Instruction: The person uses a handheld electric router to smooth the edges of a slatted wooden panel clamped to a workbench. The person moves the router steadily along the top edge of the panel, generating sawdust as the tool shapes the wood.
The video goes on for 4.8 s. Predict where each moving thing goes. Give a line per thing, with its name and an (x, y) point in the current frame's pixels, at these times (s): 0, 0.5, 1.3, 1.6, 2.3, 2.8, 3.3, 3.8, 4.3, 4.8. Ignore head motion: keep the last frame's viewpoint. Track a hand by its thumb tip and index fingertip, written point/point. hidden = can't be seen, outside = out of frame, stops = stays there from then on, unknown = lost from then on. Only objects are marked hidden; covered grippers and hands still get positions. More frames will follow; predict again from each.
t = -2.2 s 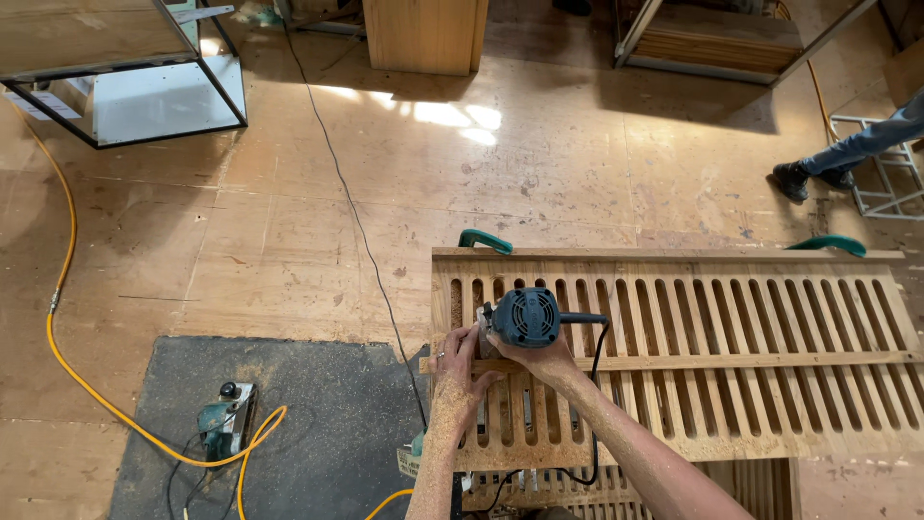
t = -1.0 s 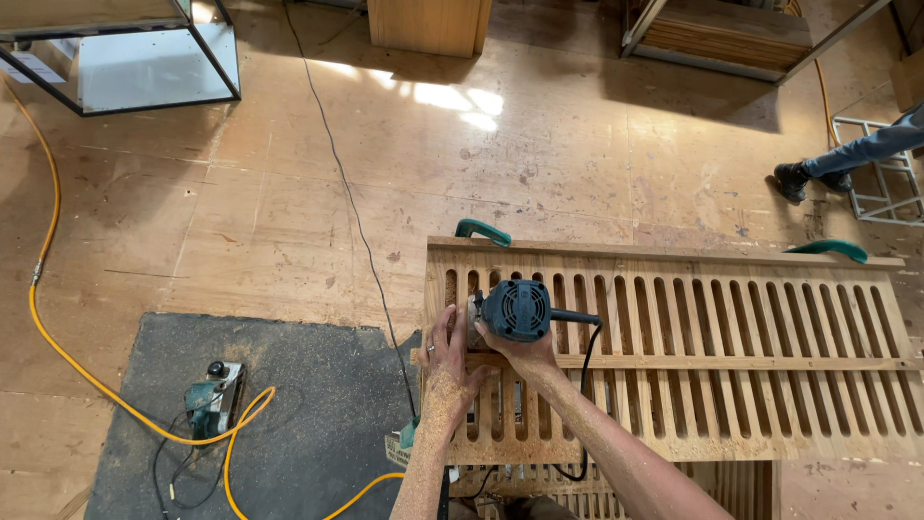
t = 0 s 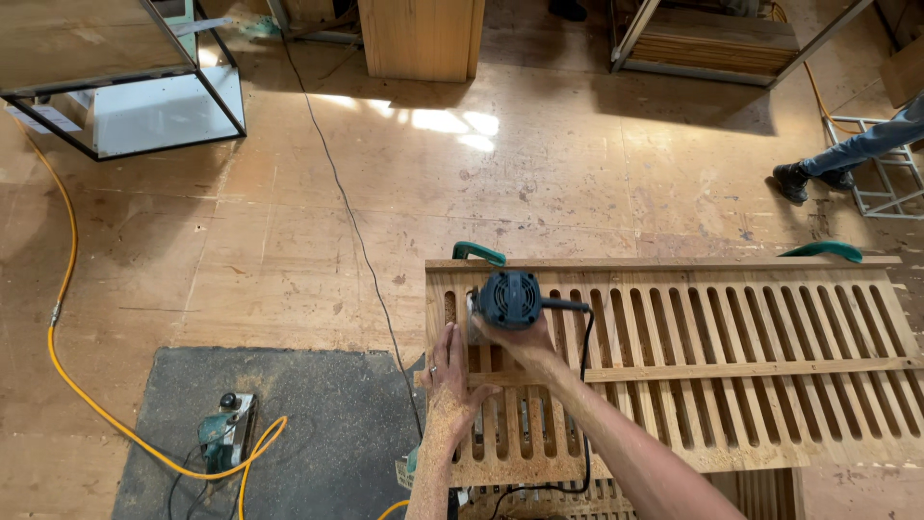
dark blue handheld electric router: (507, 302) (512, 333) (509, 294) (504, 282) (500, 281) (505, 284) (504, 319) (496, 298) (496, 300) (501, 329)
left hand: (498, 381)/(456, 326) (453, 316)/(484, 287) (467, 326)/(459, 301) (480, 327)/(467, 301) (485, 320)/(475, 302) (489, 324)/(477, 306) (485, 352)/(477, 335) (526, 384)/(521, 371) (484, 391)/(466, 374) (483, 389)/(468, 341)
right hand: (496, 314)/(497, 292) (511, 329)/(499, 317) (478, 315)/(491, 288) (474, 300)/(493, 275) (471, 295)/(491, 265) (478, 293)/(490, 273) (515, 305)/(498, 304) (512, 289)/(498, 285) (524, 278)/(497, 281) (528, 304)/(494, 308)

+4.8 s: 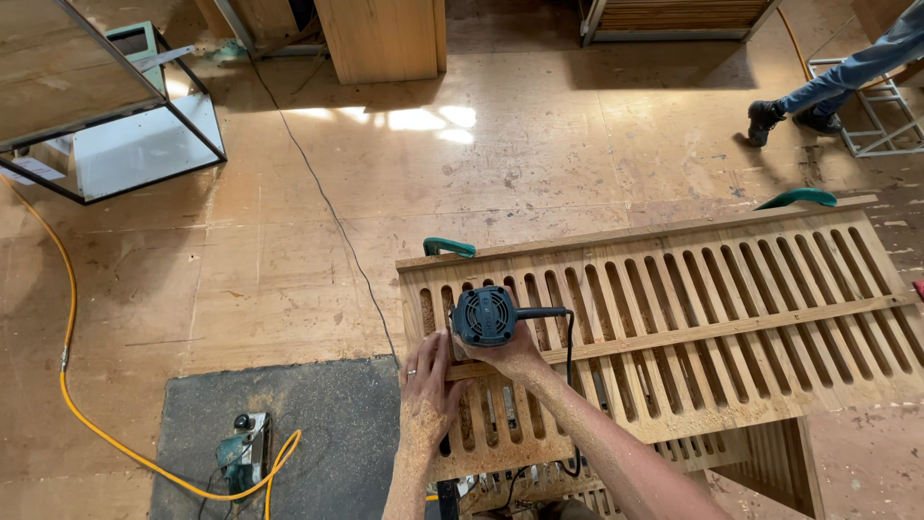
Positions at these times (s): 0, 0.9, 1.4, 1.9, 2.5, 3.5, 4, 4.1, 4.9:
dark blue handheld electric router: (482, 318) (489, 322) (483, 289) (482, 273) (477, 271) (487, 296) (496, 322) (496, 321) (474, 302)
right hand: (506, 289)/(473, 298) (488, 325)/(480, 306) (458, 310)/(468, 285) (458, 297)/(470, 269) (479, 275)/(471, 266) (455, 320)/(472, 284) (467, 345)/(475, 315) (466, 345)/(474, 318) (450, 324)/(453, 311)

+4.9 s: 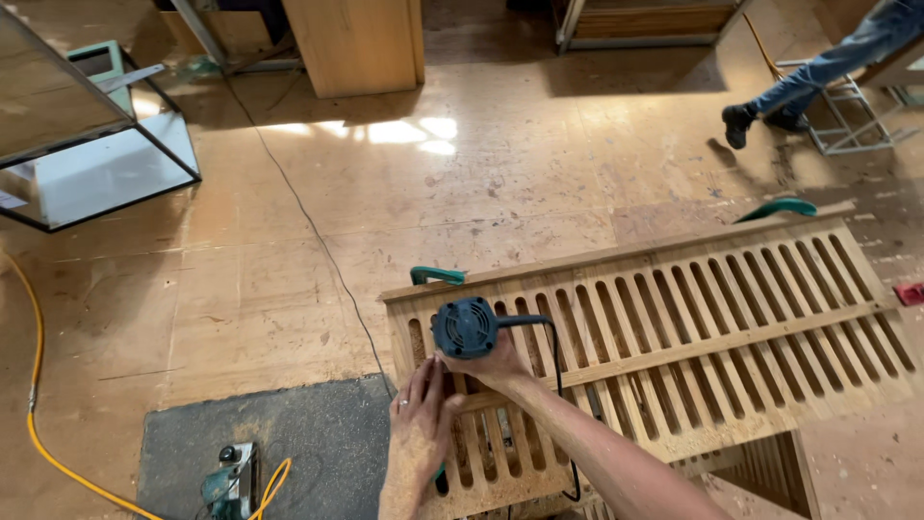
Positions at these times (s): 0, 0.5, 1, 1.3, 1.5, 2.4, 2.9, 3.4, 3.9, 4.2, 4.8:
dark blue handheld electric router: (463, 329) (452, 299) (458, 300) (469, 330) (474, 345) (473, 342) (462, 297) (468, 307) (478, 323) (480, 306) (473, 271)
left hand: (461, 397)/(436, 360) (442, 345)/(441, 319) (451, 341)/(448, 315) (452, 363)/(452, 338) (452, 377)/(453, 352) (485, 403)/(442, 349) (448, 351)/(438, 313) (434, 374)/(445, 324) (458, 377)/(451, 340) (452, 368)/(448, 334) (453, 357)/(442, 328)
right hand: (439, 354)/(441, 340) (434, 333)/(444, 289) (441, 328)/(452, 284) (488, 307)/(466, 315) (480, 318)/(471, 327) (450, 369)/(458, 338) (437, 324)/(446, 300) (435, 331)/(449, 305) (436, 335)/(467, 294) (433, 325)/(477, 281) (437, 290)/(472, 254)

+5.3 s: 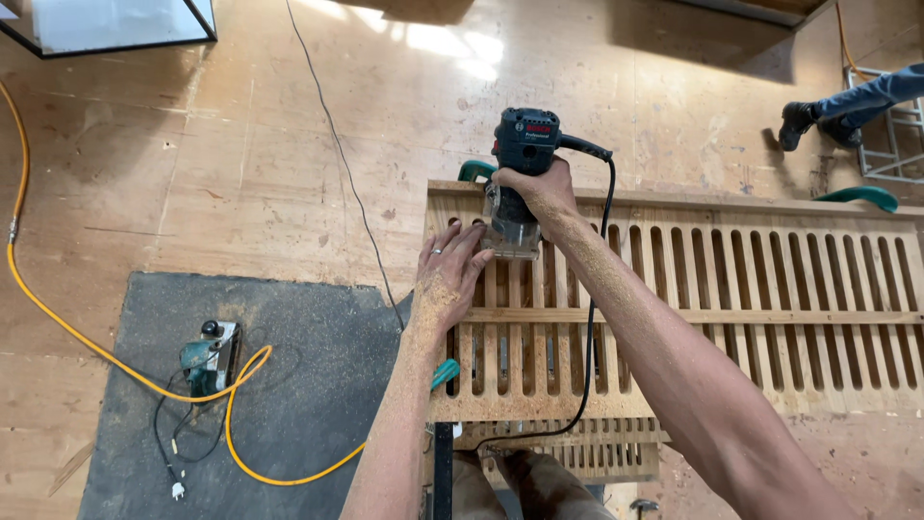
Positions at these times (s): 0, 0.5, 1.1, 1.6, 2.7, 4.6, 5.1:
dark blue handheld electric router: (521, 165) (498, 192) (501, 191) (499, 220) (505, 241) (547, 238) (522, 233)
left hand: (492, 251)/(483, 229) (465, 276)/(456, 255) (465, 278)/(453, 255) (469, 293)/(451, 260) (462, 289)/(448, 254) (463, 229)/(494, 211) (410, 254)/(405, 223)
right hand: (483, 171)/(509, 154) (459, 201)/(494, 179) (461, 201)/(497, 177) (457, 233)/(504, 196) (453, 251)/(509, 209) (552, 235)/(546, 219) (502, 235)/(501, 215)

